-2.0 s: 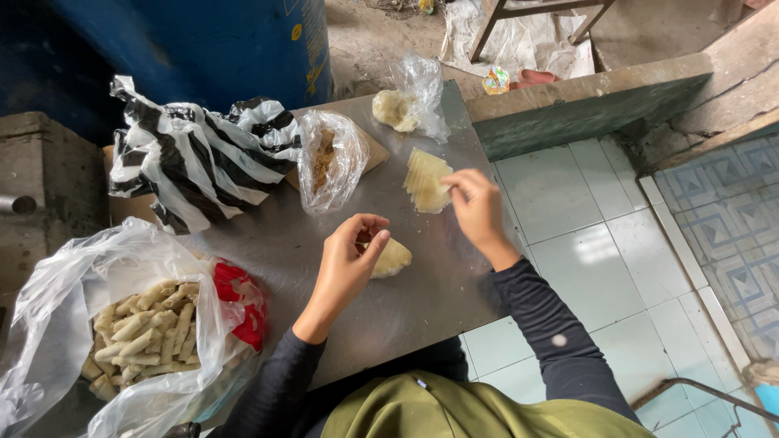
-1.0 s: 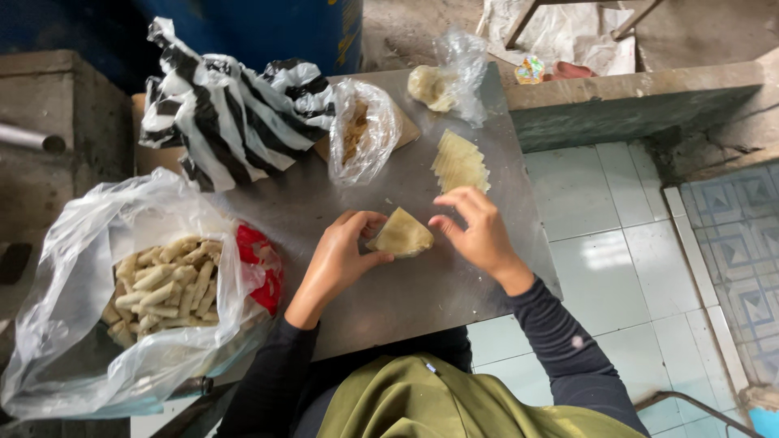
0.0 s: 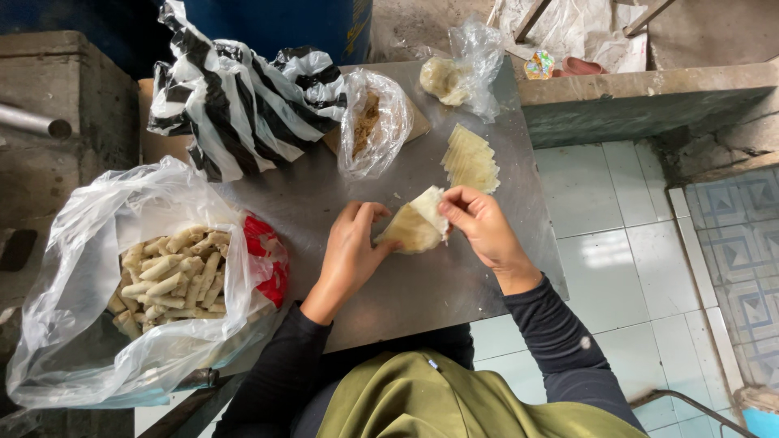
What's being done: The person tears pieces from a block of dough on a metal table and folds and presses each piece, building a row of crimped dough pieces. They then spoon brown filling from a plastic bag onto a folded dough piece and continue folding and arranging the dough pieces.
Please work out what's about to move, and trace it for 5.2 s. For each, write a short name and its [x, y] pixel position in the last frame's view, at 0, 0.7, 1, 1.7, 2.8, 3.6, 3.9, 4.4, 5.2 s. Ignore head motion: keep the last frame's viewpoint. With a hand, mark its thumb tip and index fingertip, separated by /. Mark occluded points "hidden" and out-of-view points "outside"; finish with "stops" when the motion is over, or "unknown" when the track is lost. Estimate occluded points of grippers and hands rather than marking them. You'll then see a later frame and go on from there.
wedge-shaped stack of dough wrappers: [407, 232] [467, 243] [467, 243] [467, 243] [467, 243] [467, 243] [423, 243] [409, 249] hidden
thin dough wrapper: [430, 207] [448, 223] [511, 163] [476, 183] hidden hidden hidden hidden hidden
thin dough wrapper: hidden [436, 232] [417, 214] [415, 211] [479, 192] [481, 196] [485, 195] [485, 195] hidden
thin dough wrapper: hidden hidden hidden hidden hidden hidden hidden [419, 217] [457, 210]
left hand: [398, 243]/[384, 211] [441, 240]/[429, 232] [414, 208]/[410, 209] [410, 206]/[408, 205] [463, 193]/[457, 196] [455, 191]/[443, 190] [387, 249]/[385, 219] [384, 242]/[379, 233] [462, 235]/[459, 209]
right hand: [442, 207]/[437, 207] [450, 235]/[446, 227] [508, 168]/[511, 168] [483, 201]/[473, 195] [486, 186]/[485, 181] [486, 194]/[494, 180] [416, 257]/[414, 238] [429, 215]/[428, 215] [469, 219]/[461, 213]

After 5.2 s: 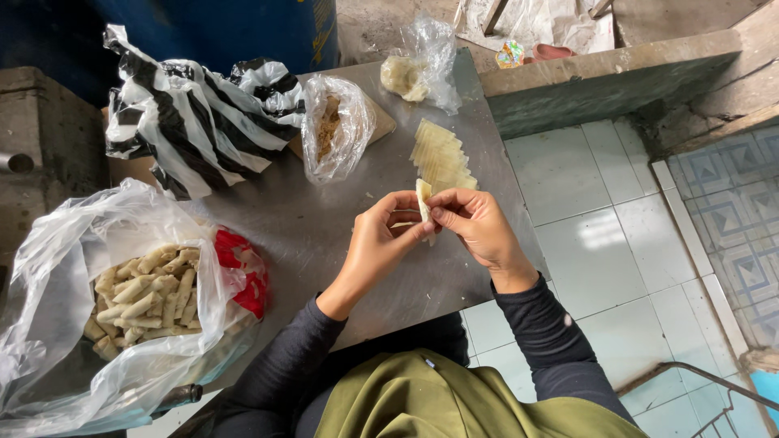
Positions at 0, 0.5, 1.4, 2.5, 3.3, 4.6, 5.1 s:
thin dough wrapper: [424, 202] [428, 201] [455, 172] [456, 183] [456, 183] hidden hidden
thin dough wrapper: hidden hidden [381, 193] [426, 208] [428, 212] [458, 196] [456, 200]
thin dough wrapper: hidden hidden hidden hidden hidden [384, 197] [456, 239]
left hand: [428, 225]/[425, 200] [427, 222]/[426, 200] [371, 192]/[374, 188] [412, 235]/[420, 206] [419, 223]/[421, 215] [377, 193]/[381, 187] [454, 241]/[453, 234]
right hand: [436, 210]/[428, 205] [434, 210]/[427, 207] [473, 175]/[469, 169] [422, 230]/[431, 208] [436, 214]/[430, 210] [463, 216]/[451, 209] [476, 224]/[467, 230]

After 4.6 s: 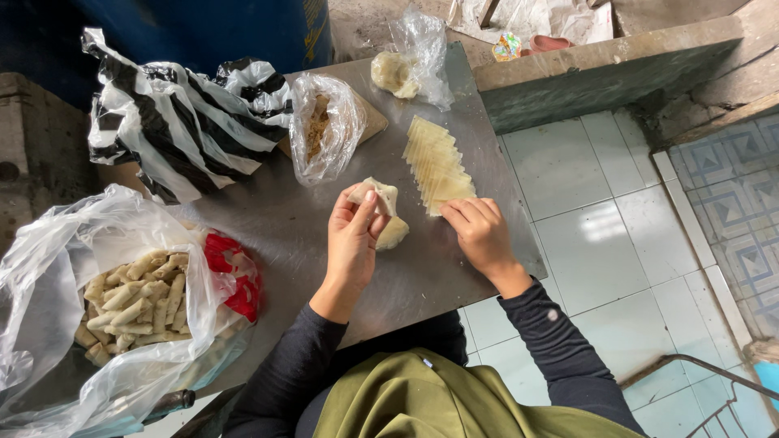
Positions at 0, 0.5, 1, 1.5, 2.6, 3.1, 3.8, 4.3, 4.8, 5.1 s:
wedge-shaped stack of dough wrappers: [391, 232] [391, 232] [391, 232] [391, 232] [360, 231] [375, 230] [387, 228] [319, 224] [272, 207] [259, 213]
thin dough wrapper: [375, 197] [449, 238] [451, 210] [452, 205] [448, 198] [448, 198] hidden hidden hidden hidden
thin dough wrapper: hidden hidden hidden hidden hidden [410, 223] [448, 204] stops
left hand: [368, 193]/[371, 187] [447, 240]/[446, 233] [442, 221]/[436, 210] [441, 211]/[433, 197] [358, 215]/[353, 207] [372, 220]/[363, 205] [391, 224]/[361, 208] [317, 207]/[292, 195] [265, 188]/[242, 186] [436, 120]/[405, 95]
right hand: [456, 214]/[444, 207] [470, 222]/[460, 228] [463, 198]/[462, 191] [465, 193]/[465, 188] [381, 227]/[377, 222] [428, 217]/[427, 210] [466, 205]/[462, 198] [483, 190]/[485, 186] [485, 172]/[474, 165] [451, 96]/[438, 77]

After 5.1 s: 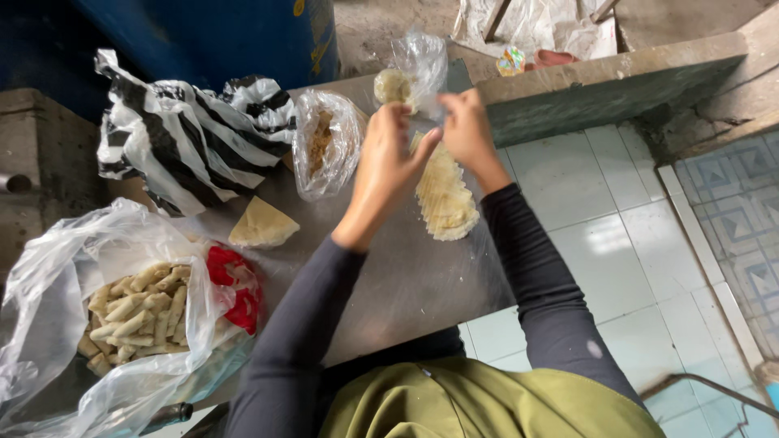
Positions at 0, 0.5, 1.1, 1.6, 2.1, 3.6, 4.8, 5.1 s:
clear plastic bag of pale paste: [411, 77] [412, 85] [413, 80] [415, 80] [440, 79] [435, 83] stops
left hand: [436, 139]/[406, 114] [392, 109]/[376, 91] [393, 97]/[385, 73] [389, 93]/[383, 78] [412, 88]/[416, 54] [453, 222]/[418, 171] [448, 220]/[417, 179] [448, 219]/[416, 179]
right hand: [452, 113]/[439, 95] [450, 111]/[422, 99] [443, 113]/[412, 110] [453, 107]/[427, 100] [478, 113]/[448, 96] [478, 200]/[452, 198] [477, 185]/[438, 199] [461, 161]/[423, 169]

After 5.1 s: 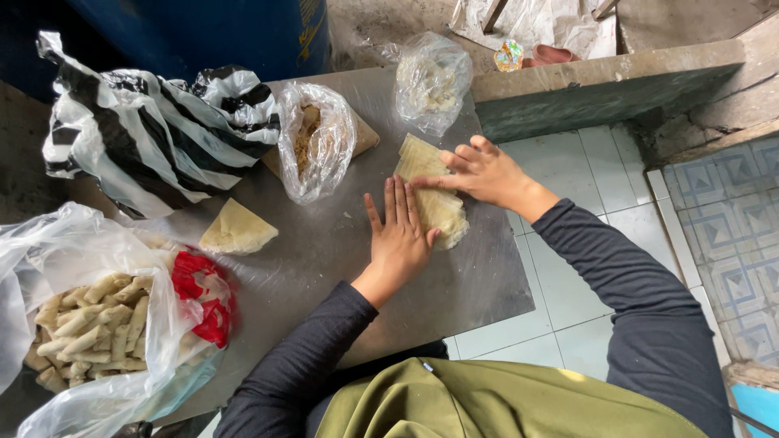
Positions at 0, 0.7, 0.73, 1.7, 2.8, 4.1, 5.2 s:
right hand: [454, 168]/[412, 176] [426, 116]/[431, 99] [427, 116]/[431, 100] [456, 123]/[445, 104] [450, 126]/[439, 100] [452, 168]/[419, 161] [444, 133]/[401, 136]

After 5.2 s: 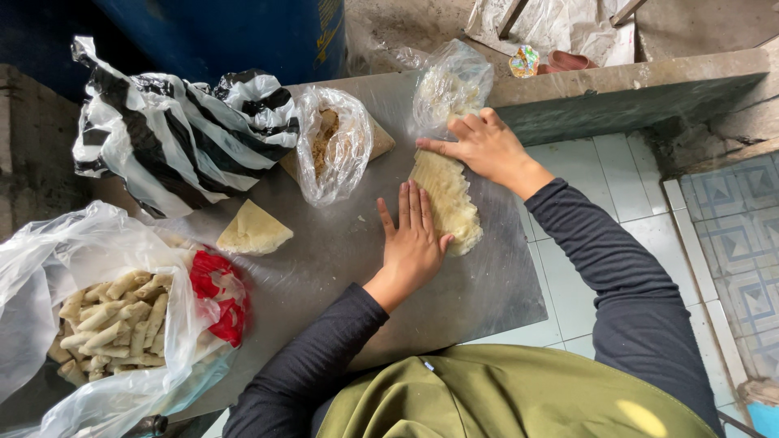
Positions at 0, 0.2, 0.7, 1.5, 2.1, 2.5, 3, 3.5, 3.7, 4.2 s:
thin dough wrapper: [461, 232] [461, 232] [461, 232] [453, 235] [451, 239] [444, 237] [443, 237] [449, 240] [448, 236] [462, 231]
left hand: [451, 234]/[420, 190] [451, 234]/[421, 190] [451, 234]/[421, 190] [440, 246]/[430, 205] [431, 265]/[430, 250] [422, 253]/[432, 246] [429, 251]/[434, 243] [434, 247]/[431, 245] [431, 243]/[431, 241] [436, 256]/[449, 239]
right hand: [460, 140]/[417, 142] [465, 136]/[426, 133] [478, 167]/[449, 142] [494, 234]/[454, 233] [493, 256]/[477, 248] [453, 255]/[451, 249] [452, 251]/[452, 246] [456, 243]/[456, 238] [454, 254]/[454, 243] [474, 223]/[471, 219]

